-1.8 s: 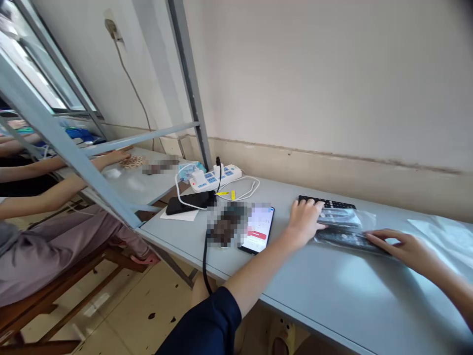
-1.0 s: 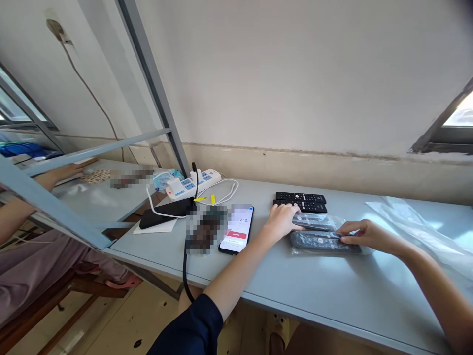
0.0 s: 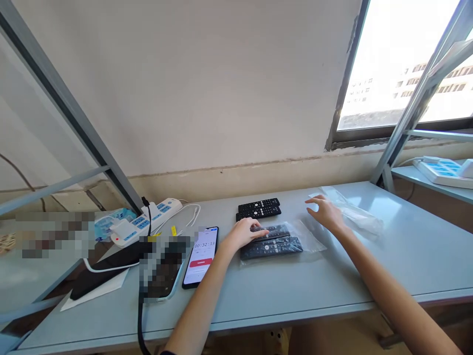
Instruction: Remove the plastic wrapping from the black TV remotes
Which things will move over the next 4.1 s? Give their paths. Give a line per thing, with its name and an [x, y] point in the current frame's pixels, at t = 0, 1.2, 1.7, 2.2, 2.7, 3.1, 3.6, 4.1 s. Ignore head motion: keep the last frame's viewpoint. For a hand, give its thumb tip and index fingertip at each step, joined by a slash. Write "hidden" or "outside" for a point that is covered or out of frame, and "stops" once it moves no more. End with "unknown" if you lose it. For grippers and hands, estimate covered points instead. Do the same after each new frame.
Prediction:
empty clear plastic sleeve: [341, 214] hidden hidden hidden [307, 199] [302, 199] [301, 208] [302, 215]
left hand: [266, 232]/[261, 232] [257, 226]/[259, 230] [257, 226]/[259, 230] [257, 226]/[259, 229] [249, 224]/[243, 211] [250, 226]/[247, 217] [250, 225]/[250, 218] [253, 229]/[252, 218]

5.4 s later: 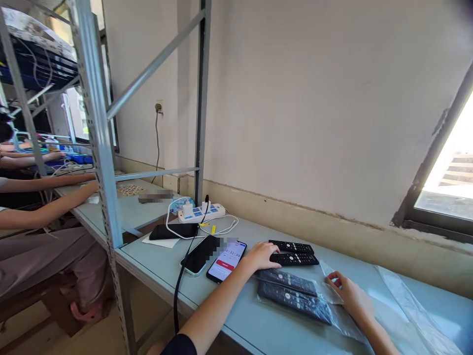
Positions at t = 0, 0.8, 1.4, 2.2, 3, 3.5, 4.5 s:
black TV remote: [293, 259] [292, 258] [290, 256] [293, 257] [294, 255] [295, 254] [284, 253]
empty clear plastic sleeve: [336, 284] [340, 288] [342, 290] [331, 284] [332, 280] [339, 271] [295, 249]
left hand: [280, 269]/[280, 256] [280, 267]/[277, 257] [278, 262]/[276, 254] [275, 261]/[273, 251] [279, 260]/[282, 253] [280, 257]/[285, 254] [274, 250]/[272, 229]
right hand: [326, 276]/[325, 283] [323, 279]/[324, 281] [320, 280]/[323, 280] [313, 269]/[318, 276] [323, 269]/[325, 274] [334, 265]/[332, 269] [286, 245]/[289, 250]

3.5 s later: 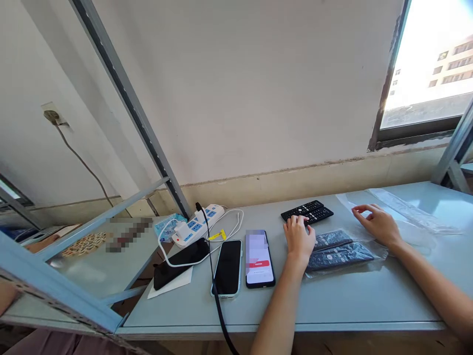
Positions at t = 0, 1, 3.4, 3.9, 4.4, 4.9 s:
empty clear plastic sleeve: [359, 212] [319, 214] [315, 229] [319, 225] [321, 227] [315, 222]
left hand: [306, 228]/[309, 221] [300, 224]/[287, 205] [312, 229]/[312, 224] [313, 230]/[317, 233] [316, 233]/[313, 224] [307, 224]/[310, 221]
right hand: [354, 209]/[351, 213] [312, 216]/[313, 218] [322, 220]/[328, 221] [326, 221]/[329, 222] unknown

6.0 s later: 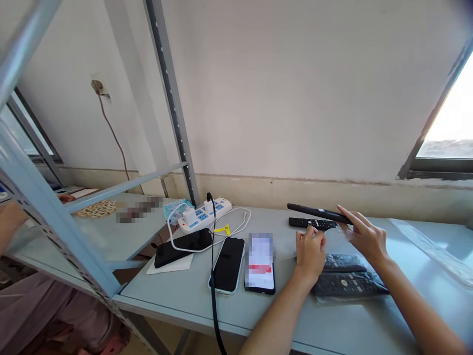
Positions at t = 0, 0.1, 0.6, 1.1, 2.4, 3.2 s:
black TV remote: [319, 213] [320, 212] [328, 206] [358, 212] [354, 216] hidden
empty clear plastic sleeve: [327, 237] [328, 240] [323, 238] [317, 242] [306, 234] [314, 246]
left hand: [316, 245]/[326, 247] [322, 247]/[326, 249] [319, 247]/[326, 250] [312, 250]/[326, 245] [306, 239]/[306, 217] [320, 259]/[311, 233]
right hand: [343, 218]/[335, 207] [341, 217]/[334, 207] [337, 215]/[337, 209] [376, 204]/[370, 219] [375, 207]/[367, 212] unknown

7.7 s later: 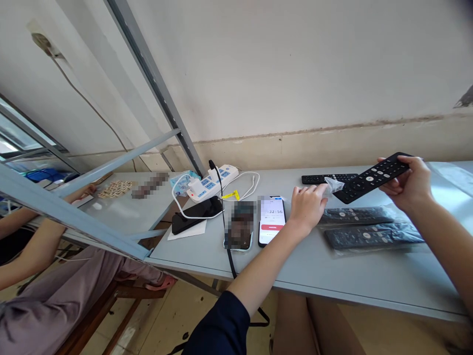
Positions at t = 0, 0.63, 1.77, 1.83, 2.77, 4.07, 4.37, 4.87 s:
black TV remote: [372, 178] [375, 148] [400, 166] [401, 167] hidden [345, 171] [364, 160] [372, 159]
empty clear plastic sleeve: [327, 188] [330, 180] [334, 188] [334, 188] [352, 208] [334, 188] [337, 181] [328, 188]
left hand: [326, 199]/[326, 191] [326, 193]/[323, 194] [328, 200]/[323, 176] [328, 201]/[325, 177] [337, 202]/[346, 189] [330, 194]/[331, 196] [327, 186]/[330, 186] [310, 190]/[330, 184]
right hand: [396, 156]/[380, 161] [380, 158]/[383, 146] unknown

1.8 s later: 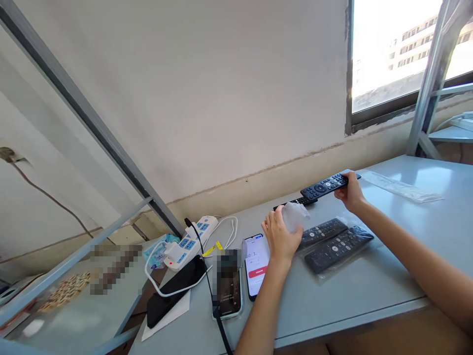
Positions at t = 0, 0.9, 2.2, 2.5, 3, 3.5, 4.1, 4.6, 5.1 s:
black TV remote: [328, 185] hidden [293, 200] [296, 192] [301, 189] [313, 186] [316, 195] [305, 193] [318, 177]
empty clear plastic sleeve: [293, 215] [310, 229] [292, 215] [291, 209] [289, 216] [291, 225] [282, 223] [274, 217] [274, 219]
left hand: [294, 227]/[284, 207] [299, 227]/[300, 214] [292, 221]/[294, 223] [286, 216]/[290, 214] [277, 222]/[289, 212] [283, 224]/[289, 225] [279, 217]/[282, 213] [268, 216]/[273, 213] [268, 216]/[273, 219]

